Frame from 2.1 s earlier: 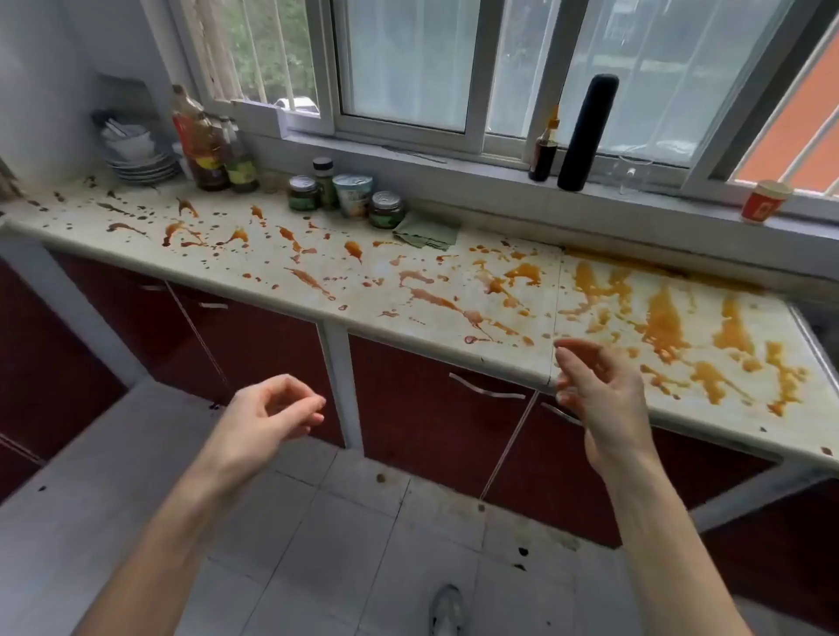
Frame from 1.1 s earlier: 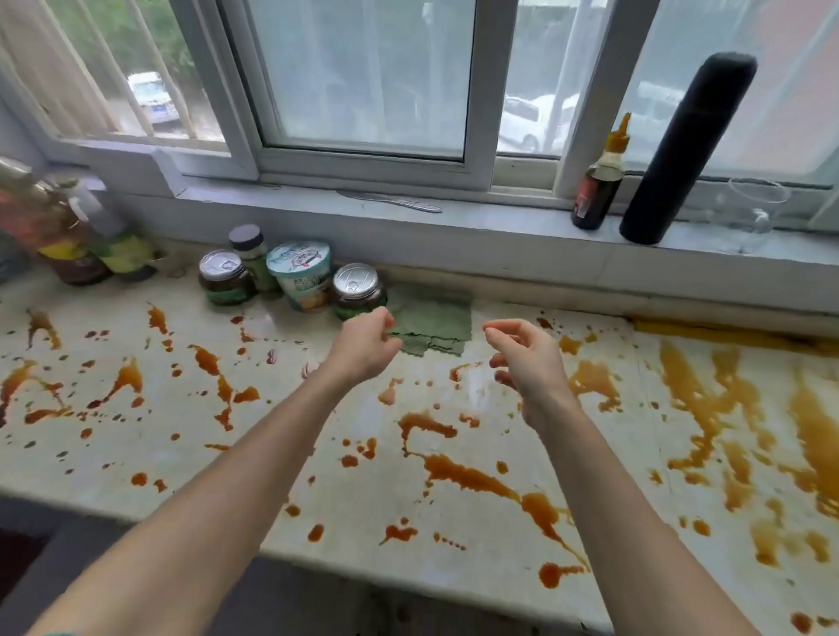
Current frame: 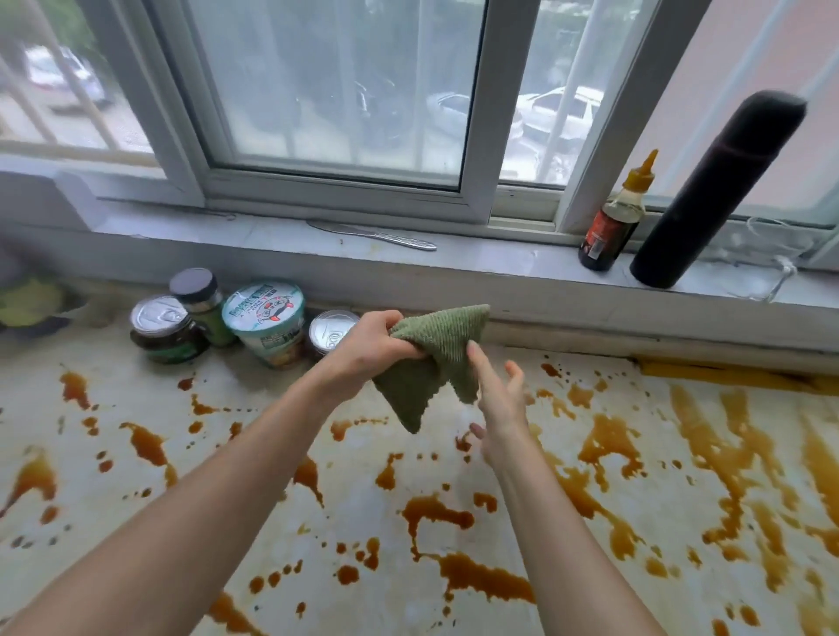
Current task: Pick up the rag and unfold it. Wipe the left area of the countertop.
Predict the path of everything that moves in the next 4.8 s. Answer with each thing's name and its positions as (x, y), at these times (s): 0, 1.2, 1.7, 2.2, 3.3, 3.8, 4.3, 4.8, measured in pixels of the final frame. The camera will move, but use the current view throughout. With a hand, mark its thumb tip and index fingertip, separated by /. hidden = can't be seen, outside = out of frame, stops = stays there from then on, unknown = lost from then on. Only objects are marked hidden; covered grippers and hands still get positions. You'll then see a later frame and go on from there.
green rag: (430, 357) outside outside outside outside outside outside outside
left hand: (426, 351)/(418, 342) outside outside outside outside outside outside outside
right hand: (466, 344)/(497, 358) outside unknown

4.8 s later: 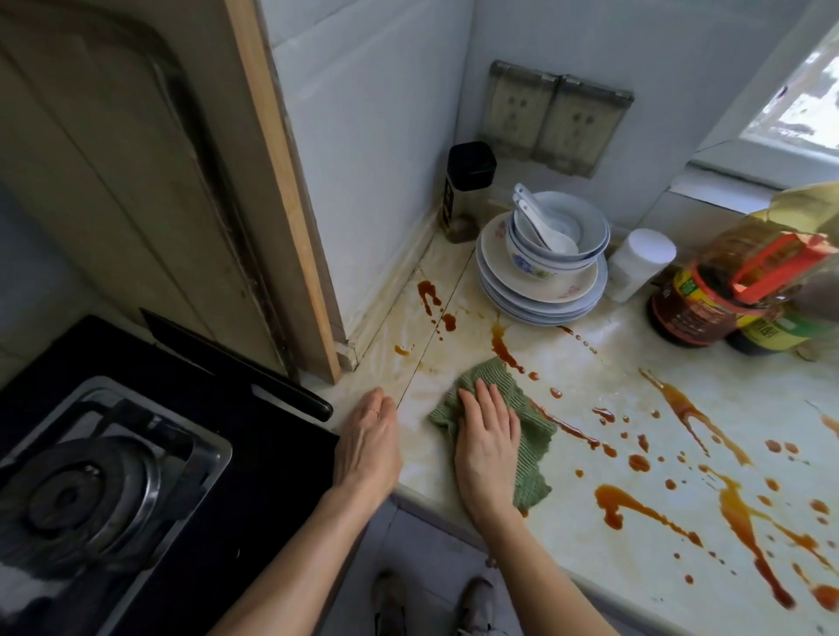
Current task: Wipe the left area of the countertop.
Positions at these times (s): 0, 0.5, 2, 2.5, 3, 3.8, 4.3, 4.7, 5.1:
green rag: (496, 433) (428, 370) (466, 343) (460, 340) (468, 329) (487, 384) (485, 382) (484, 430) (488, 436)
left hand: (377, 425)/(387, 382) (375, 413)/(380, 363) (394, 351)/(401, 307) (406, 345)/(406, 310) (401, 354)/(405, 314) (400, 350)/(405, 312) (401, 356)/(405, 314) (403, 361)/(414, 315) (423, 382)/(442, 340)
right hand: (466, 417)/(466, 394) (391, 368)/(391, 341) (439, 325)/(450, 306) (424, 326)/(437, 311) (445, 314)/(452, 294) (451, 359)/(471, 341) (446, 359)/(467, 341) (444, 415)/(459, 383) (444, 421)/(455, 388)

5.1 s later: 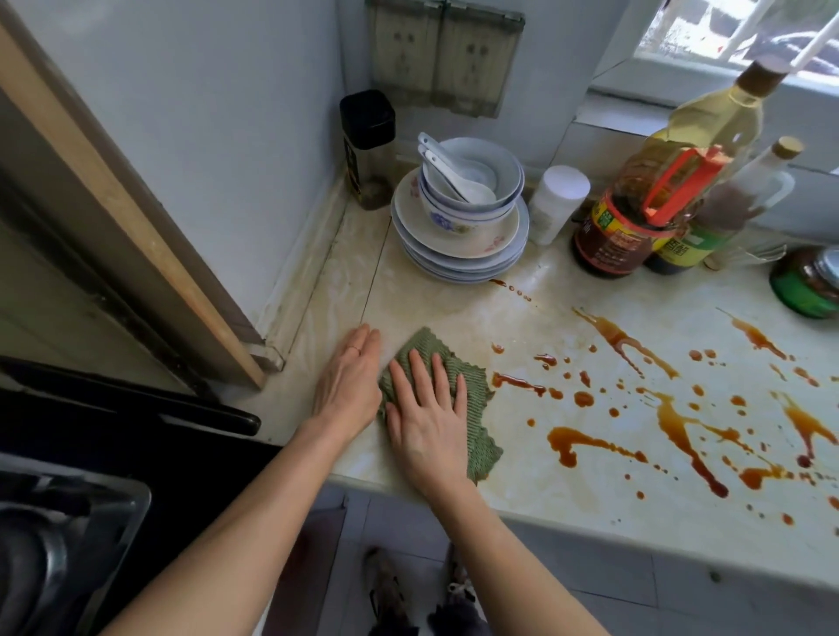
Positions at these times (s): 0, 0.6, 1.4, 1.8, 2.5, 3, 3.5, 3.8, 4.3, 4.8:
green rag: (439, 407) (460, 425) (478, 436) (494, 437) (501, 407) (494, 368) (500, 332) (503, 328) (509, 331) (506, 339)
left hand: (360, 367)/(373, 318) (383, 374)/(380, 326) (369, 383)/(380, 327) (370, 381)/(379, 326) (376, 370)/(383, 327) (401, 347)/(406, 301) (433, 332)/(439, 293) (436, 326)/(443, 289) (436, 328)/(442, 291) (434, 337)/(442, 293)
right hand: (390, 403)/(397, 365) (410, 432)/(414, 390) (432, 444)/(427, 404) (442, 439)/(455, 392) (454, 394)/(463, 359) (451, 362)/(451, 330) (462, 310)/(465, 281) (469, 302)/(474, 277) (473, 306)/(487, 278) (473, 312)/(497, 284)

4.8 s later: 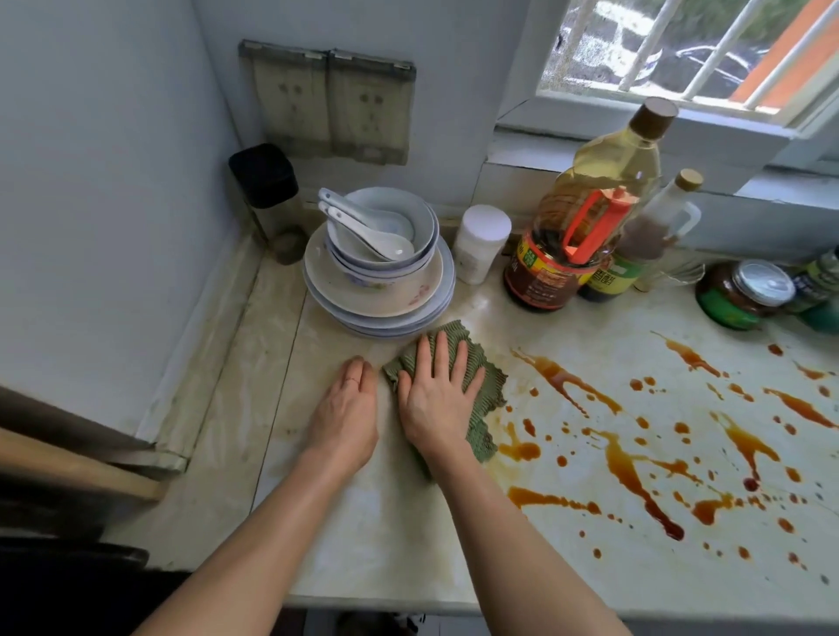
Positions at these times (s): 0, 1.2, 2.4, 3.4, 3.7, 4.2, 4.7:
green rag: (443, 393) (464, 458) (504, 522) (569, 523) (510, 480) (535, 464) (508, 387)
left hand: (362, 405)/(368, 353) (355, 409)/(367, 356) (383, 468)/(413, 409) (379, 469)/(412, 409) (394, 461)/(417, 409) (405, 437)/(412, 432) (442, 409)/(453, 383)
right hand: (405, 369)/(428, 334) (417, 454)/(428, 413) (452, 528)/(462, 471) (524, 504)/(538, 455) (464, 476)/(477, 423) (492, 445)/(508, 412) (469, 372)/(484, 337)

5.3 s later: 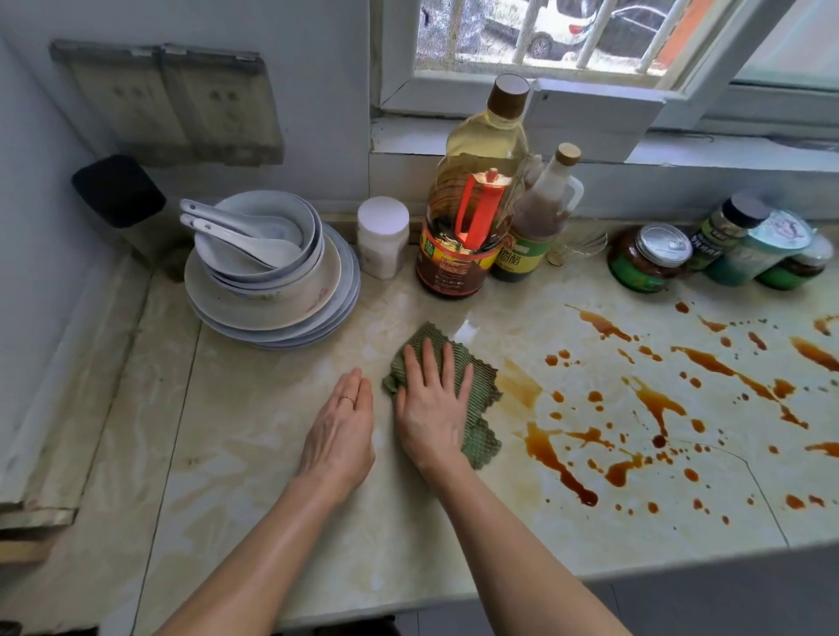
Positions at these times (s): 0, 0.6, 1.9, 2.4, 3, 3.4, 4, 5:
green rag: (443, 391) (472, 410) (510, 475) (537, 487) (579, 499) (564, 500) (566, 487) (584, 451)
left hand: (358, 415)/(364, 362) (351, 421)/(362, 363) (417, 444)/(431, 387) (425, 465)/(438, 408) (430, 462)/(437, 410) (454, 458)/(456, 413) (463, 451)/(470, 396) (456, 442)/(472, 390)
right hand: (402, 383)/(410, 348) (440, 401)/(440, 364) (464, 473)/(460, 429) (490, 482)/(489, 439) (532, 496)/(524, 455) (516, 508)/(506, 459) (525, 497)/(519, 445) (545, 445)/(544, 408)

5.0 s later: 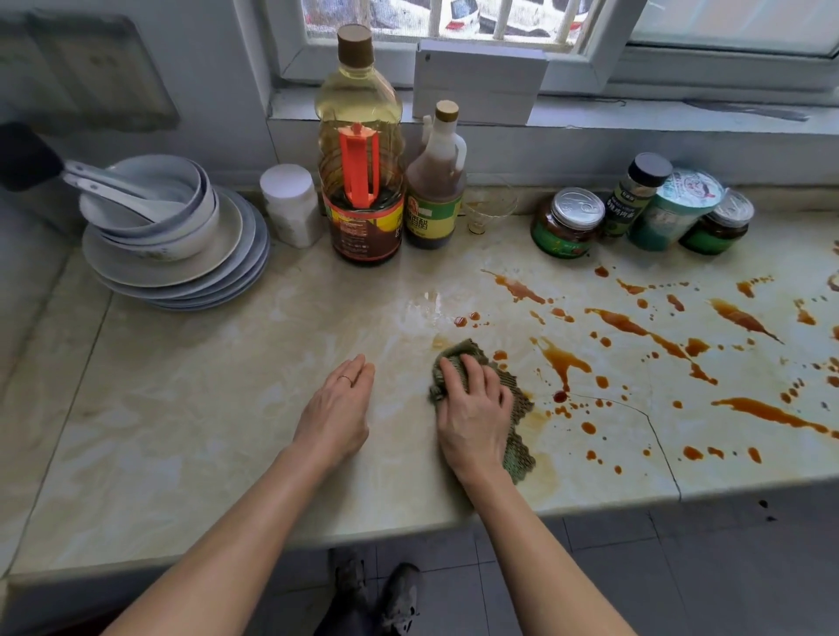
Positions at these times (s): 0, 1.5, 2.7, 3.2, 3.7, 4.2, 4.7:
green rag: (482, 407) (451, 340) (486, 368) (494, 360) (512, 392) (526, 424) (517, 418)
left hand: (348, 395)/(368, 347) (336, 342)/(347, 301) (417, 413)/(395, 322) (418, 413)/(396, 321) (418, 413)/(397, 322) (419, 415)/(397, 323) (423, 404)/(406, 329)
right hand: (445, 401)/(447, 367) (422, 329)/(432, 296) (465, 362)/(464, 320) (474, 352)/(472, 314) (481, 386)/(482, 350) (491, 418)/(486, 380) (504, 391)/(490, 360)

